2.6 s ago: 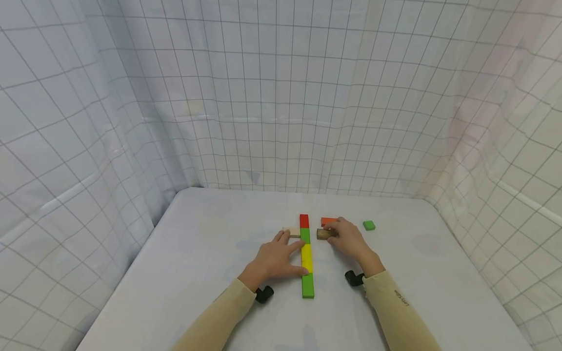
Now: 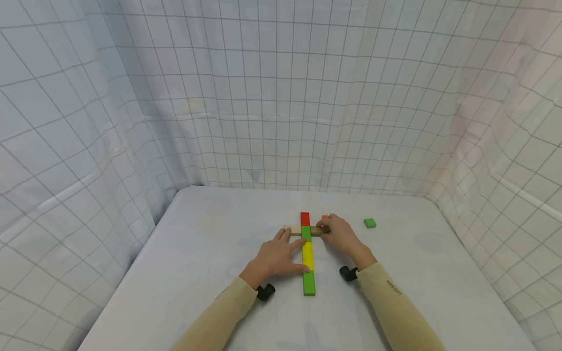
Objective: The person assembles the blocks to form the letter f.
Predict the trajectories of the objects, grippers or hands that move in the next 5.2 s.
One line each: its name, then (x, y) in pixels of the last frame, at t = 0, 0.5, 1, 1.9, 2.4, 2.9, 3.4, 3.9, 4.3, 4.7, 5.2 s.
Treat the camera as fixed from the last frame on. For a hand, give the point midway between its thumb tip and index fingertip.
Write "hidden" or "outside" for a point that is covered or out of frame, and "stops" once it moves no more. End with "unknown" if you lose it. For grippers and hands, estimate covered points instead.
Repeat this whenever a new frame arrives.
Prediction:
right hand: (310, 233) (312, 231) (320, 224) (327, 217) (325, 219) (325, 220) (326, 220) (328, 221) (327, 218) (328, 213) (329, 208)

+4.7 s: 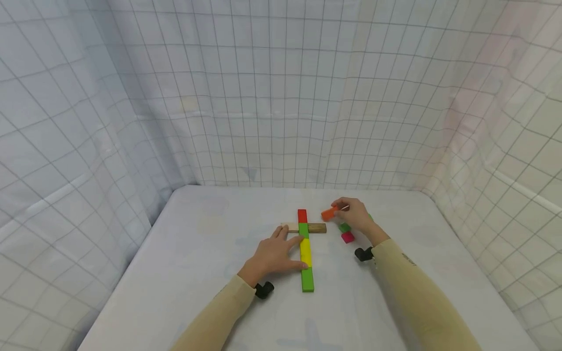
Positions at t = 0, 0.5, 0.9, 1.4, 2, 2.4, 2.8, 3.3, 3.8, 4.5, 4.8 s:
orange rectangular block: (330, 213) (331, 208) (330, 205) (324, 203) (317, 199) (315, 201) (313, 204) stops
right hand: (324, 210) (326, 204) (324, 201) (318, 198) (313, 195) (310, 197) (309, 199) stops

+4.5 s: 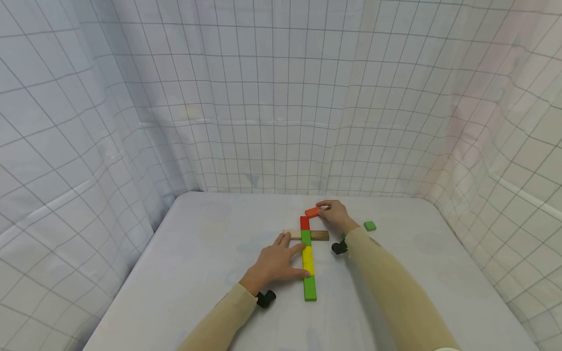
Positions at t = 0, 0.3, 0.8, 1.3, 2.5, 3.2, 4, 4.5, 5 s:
small green square block: (346, 235) (346, 235) (346, 235) (346, 235) (346, 235) (346, 233) (346, 232) (346, 226) (343, 219)
right hand: (308, 209) (309, 208) (313, 204) (319, 206) (332, 228) (334, 232) (335, 230) (335, 224) (332, 218)

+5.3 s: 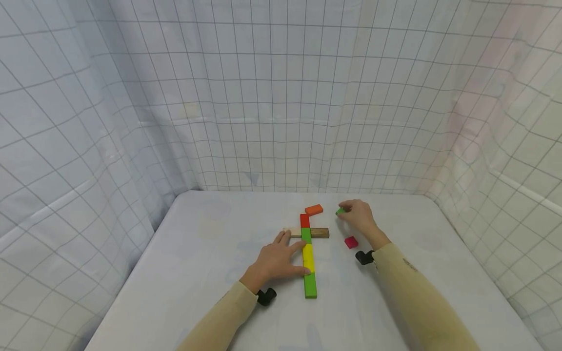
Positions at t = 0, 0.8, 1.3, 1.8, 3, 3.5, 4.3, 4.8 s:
small green square block: (341, 212) (331, 208) stops
right hand: (330, 210) (320, 207) (319, 208) (318, 208) (317, 206) (317, 203) (323, 209) (334, 222)

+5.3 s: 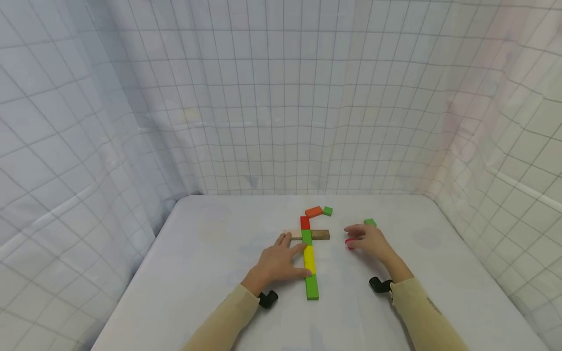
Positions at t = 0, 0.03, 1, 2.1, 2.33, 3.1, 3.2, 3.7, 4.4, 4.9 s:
small magenta square block: (350, 242) (350, 242) (351, 243) (350, 239) (348, 236) (347, 222) (346, 219) (343, 212) (339, 211) (338, 214)
right hand: (336, 237) (336, 238) (341, 242) (338, 240) (336, 237) (336, 221) (335, 219) (332, 212) (329, 212) (327, 214)

